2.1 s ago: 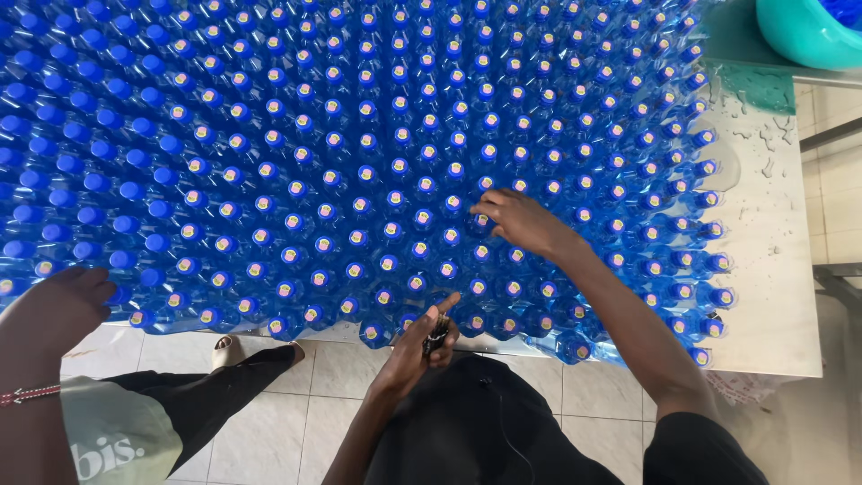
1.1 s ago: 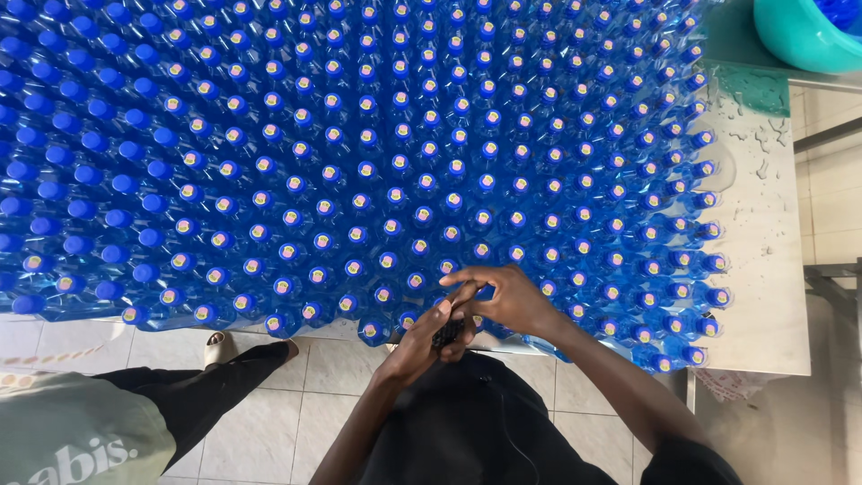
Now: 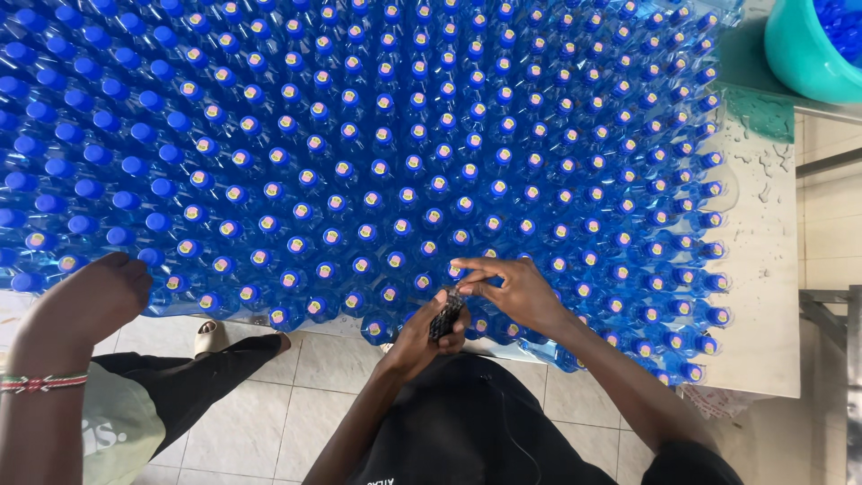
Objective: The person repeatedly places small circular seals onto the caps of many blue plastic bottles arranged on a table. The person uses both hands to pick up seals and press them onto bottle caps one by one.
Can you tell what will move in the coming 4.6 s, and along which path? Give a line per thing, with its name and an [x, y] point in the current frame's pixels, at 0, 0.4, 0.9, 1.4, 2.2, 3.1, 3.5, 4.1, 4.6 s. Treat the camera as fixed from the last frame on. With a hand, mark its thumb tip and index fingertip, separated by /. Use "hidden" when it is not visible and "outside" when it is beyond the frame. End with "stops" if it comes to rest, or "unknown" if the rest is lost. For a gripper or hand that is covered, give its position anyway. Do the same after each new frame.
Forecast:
bundle of dark printed plastic seals: [444, 319] [438, 319] [432, 320] [430, 321] [446, 327] [443, 321] [445, 316] [426, 321] [432, 321]
clear plastic cap seal: [455, 294] [495, 208] [501, 187] [500, 184] hidden hidden hidden hidden hidden
clear plastic cap seal: hidden hidden hidden hidden [462, 300] [461, 292] [481, 236] [499, 146] [503, 152]
left hand: [442, 293]/[473, 289] [438, 295]/[465, 281] [428, 297]/[457, 282] [427, 296]/[456, 283] [448, 302]/[474, 299] [441, 293]/[467, 298] [438, 292]/[471, 287] [419, 295]/[455, 292] [423, 296]/[460, 293]
right hand: [462, 293]/[451, 262] [502, 203]/[492, 183] [505, 193]/[494, 180] [500, 199]/[488, 171] [463, 302]/[450, 273] [472, 279]/[447, 257] [497, 231]/[476, 212] [508, 142]/[488, 131] [511, 152]/[490, 147]

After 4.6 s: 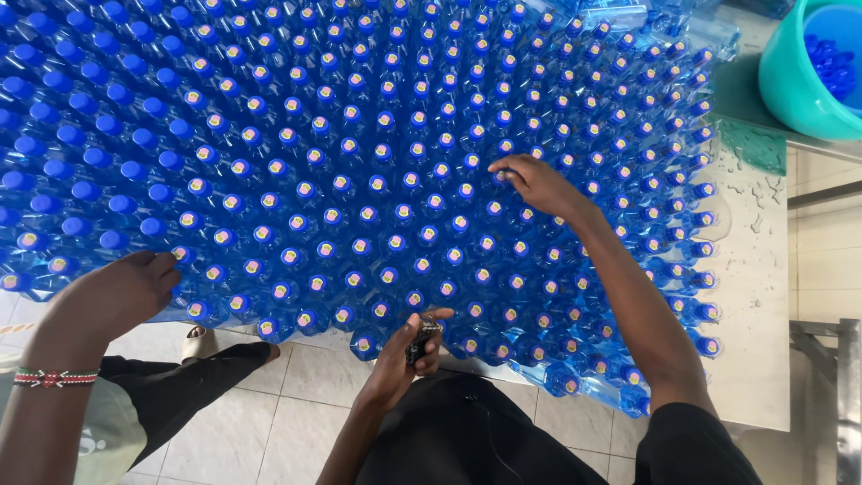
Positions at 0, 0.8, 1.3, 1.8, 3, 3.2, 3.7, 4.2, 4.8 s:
bundle of dark printed plastic seals: [422, 341] [422, 347] [431, 350] [426, 347] [413, 345] [414, 343] [409, 348] [387, 361] [389, 376]
clear plastic cap seal: hidden hidden hidden [492, 224] [507, 146] [506, 146] hidden hidden hidden
left hand: [414, 316]/[452, 313] [415, 321]/[451, 317] [432, 314]/[462, 331] [419, 322]/[457, 311] [405, 319]/[441, 307] [408, 317]/[443, 306] [402, 322]/[440, 310] [383, 334]/[424, 320] [390, 346]/[429, 335]
right hand: [508, 175]/[489, 169] [511, 191]/[490, 164] [444, 345]/[422, 312] [489, 216]/[491, 197] [514, 158]/[492, 134] [514, 153]/[491, 132] [501, 177]/[503, 137] [481, 189]/[500, 139] [397, 372]/[385, 329]

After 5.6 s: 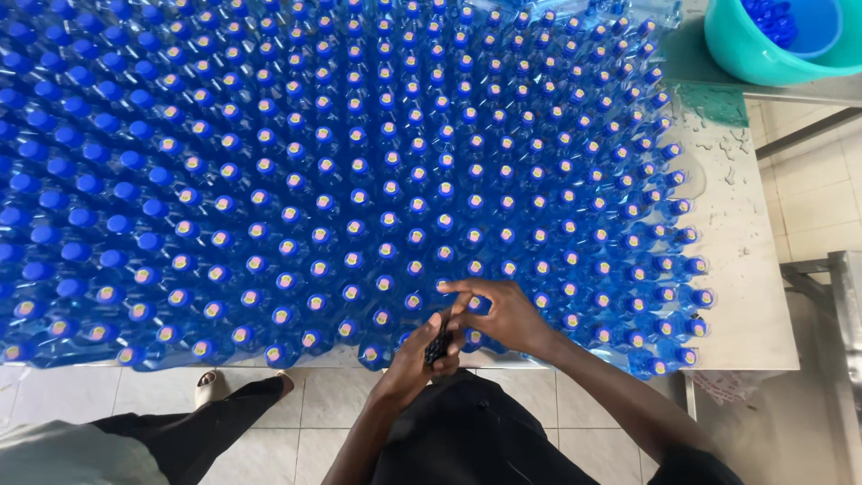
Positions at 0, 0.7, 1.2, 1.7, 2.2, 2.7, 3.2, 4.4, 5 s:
bundle of dark printed plastic seals: [439, 344] [423, 321] [410, 323] [406, 320] [403, 324] [396, 329] [396, 288] [378, 294] [352, 313]
clear plastic cap seal: [450, 318] [469, 110] [465, 113] [468, 116] [467, 113] hidden hidden hidden hidden
clear plastic cap seal: hidden hidden hidden hidden hidden hidden [414, 268] [427, 245] [458, 83]
left hand: [437, 316]/[459, 330] [414, 291]/[444, 279] [398, 293]/[427, 283] [396, 291]/[425, 281] [390, 297]/[419, 284] [383, 301]/[414, 286] [415, 279]/[421, 274] [397, 278]/[396, 292] [364, 295]/[370, 307]
right hand: [450, 318]/[440, 290] [471, 107]/[461, 95] [472, 109]/[459, 107] [473, 125]/[468, 118] [479, 127]/[454, 106] [455, 96]/[454, 93] [423, 269]/[398, 244] [432, 232]/[418, 212] [458, 73]/[445, 63]

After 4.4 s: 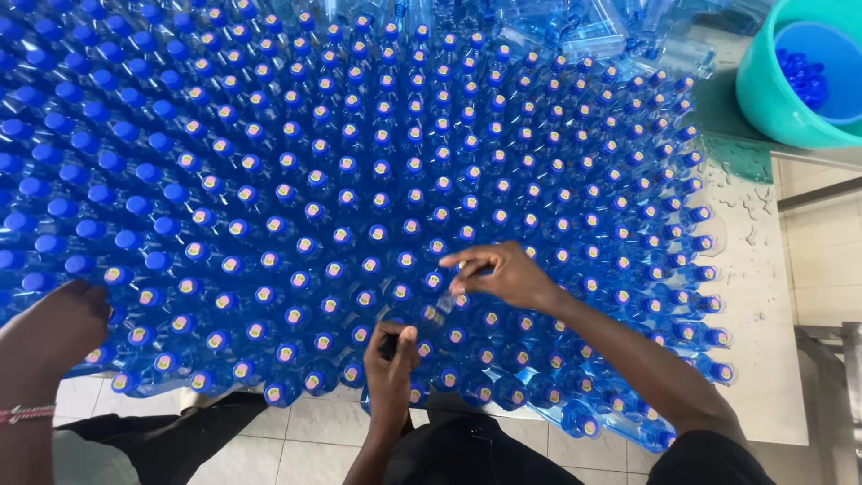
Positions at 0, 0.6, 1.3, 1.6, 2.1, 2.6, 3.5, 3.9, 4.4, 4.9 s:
bundle of dark printed plastic seals: [391, 345] [361, 359] [361, 359] [377, 343] [389, 341] [364, 363] [353, 364] [351, 366] [350, 369] [349, 377]
clear plastic cap seal: [447, 299] [490, 124] [495, 128] hidden hidden hidden hidden hidden hidden hidden
clear plastic cap seal: hidden hidden hidden hidden [448, 258] [495, 95] [498, 100] [500, 101] hidden hidden
left hand: [412, 330]/[409, 344] [375, 341]/[380, 353] [376, 342]/[380, 354] [394, 326]/[396, 339] [405, 327]/[410, 323] [378, 344]/[385, 343] [366, 343]/[375, 344] [364, 347]/[373, 345] [363, 350]/[373, 348] [362, 357]/[372, 357]
right hand: [454, 288]/[441, 262] [492, 115]/[480, 103] [500, 146]/[481, 113] [440, 261]/[427, 244] [447, 253]/[440, 232] [497, 84]/[486, 70] [498, 116]/[486, 86] [502, 114]/[490, 94] [497, 105]/[493, 89] [475, 138]/[491, 95]

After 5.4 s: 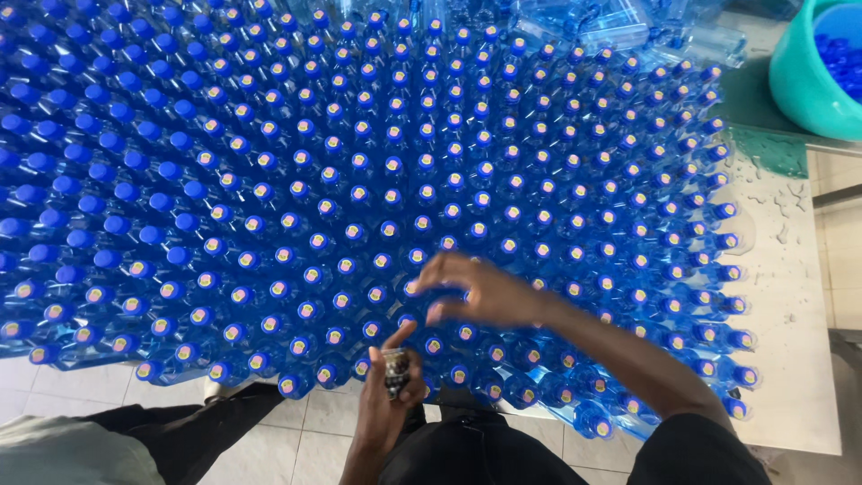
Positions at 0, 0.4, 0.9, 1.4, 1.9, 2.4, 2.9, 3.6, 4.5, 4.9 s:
bundle of dark printed plastic seals: [396, 372] [436, 381] [436, 391] [437, 377] [427, 363] [399, 372] [400, 366] [404, 360] [445, 352] [447, 351]
clear plastic cap seal: hidden hidden hidden [444, 349] [491, 204] [514, 56] [509, 67] [506, 69] hidden hidden
left hand: [372, 350]/[414, 325] [423, 347]/[466, 329] [426, 363]/[470, 345] [433, 348]/[462, 352] [416, 336]/[447, 313] [383, 344]/[410, 326] [385, 338]/[412, 322] [388, 334]/[414, 314] [435, 324]/[475, 317] [435, 324]/[467, 300]
right hand: [429, 314]/[411, 292] [440, 368]/[426, 347] [441, 367]/[429, 346] [450, 339]/[434, 326] [505, 193]/[489, 187] [515, 42]/[511, 25] [517, 68]/[501, 58] [516, 78]/[500, 49] [446, 322]/[429, 310] [451, 323]/[437, 299]

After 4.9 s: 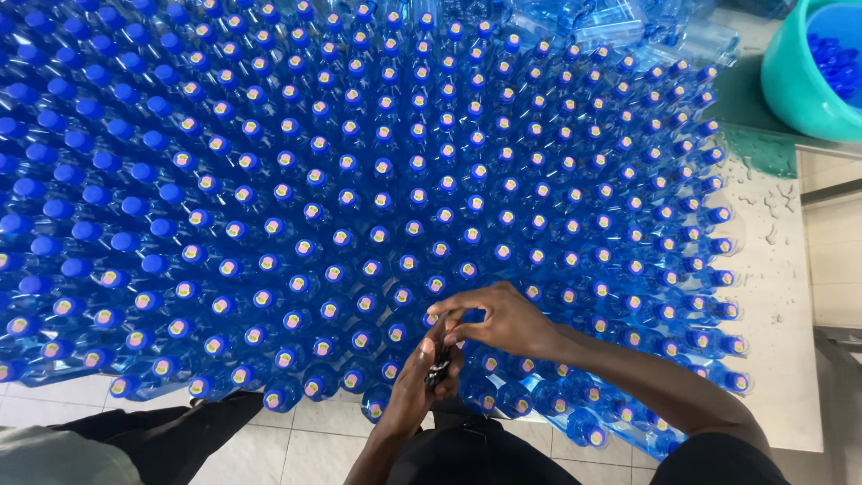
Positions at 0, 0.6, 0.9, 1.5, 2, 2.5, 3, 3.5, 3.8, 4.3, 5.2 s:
bundle of dark printed plastic seals: [439, 365] [413, 353] [392, 367] [388, 362] [388, 362] [427, 383] [414, 476] [419, 479] [419, 463] [379, 436] [404, 437]
clear plastic cap seal: [442, 334] [497, 84] [509, 26] [514, 41] [514, 41] hidden hidden hidden hidden hidden hidden
clear plastic cap seal: hidden hidden hidden hidden hidden hidden hidden [440, 451] [439, 435] [450, 375] [454, 377]
left hand: [427, 339]/[460, 311] [399, 324]/[425, 303] [374, 339]/[401, 320] [373, 334]/[397, 317] [372, 333]/[397, 315] [413, 355]/[457, 332] [429, 457]/[467, 447] [435, 456]/[456, 475] [429, 432]/[459, 433] [368, 413]/[402, 383] [398, 414]/[427, 386]
right hand: [444, 336]/[429, 311] [508, 78]/[496, 88] [512, 15]/[499, 4] [510, 49]/[514, 34] [515, 57]/[513, 22] [441, 365]/[432, 344] [434, 454]/[433, 429] [444, 459]/[445, 424] [449, 433]/[449, 401] [451, 371]/[443, 349] [460, 387]/[439, 362]

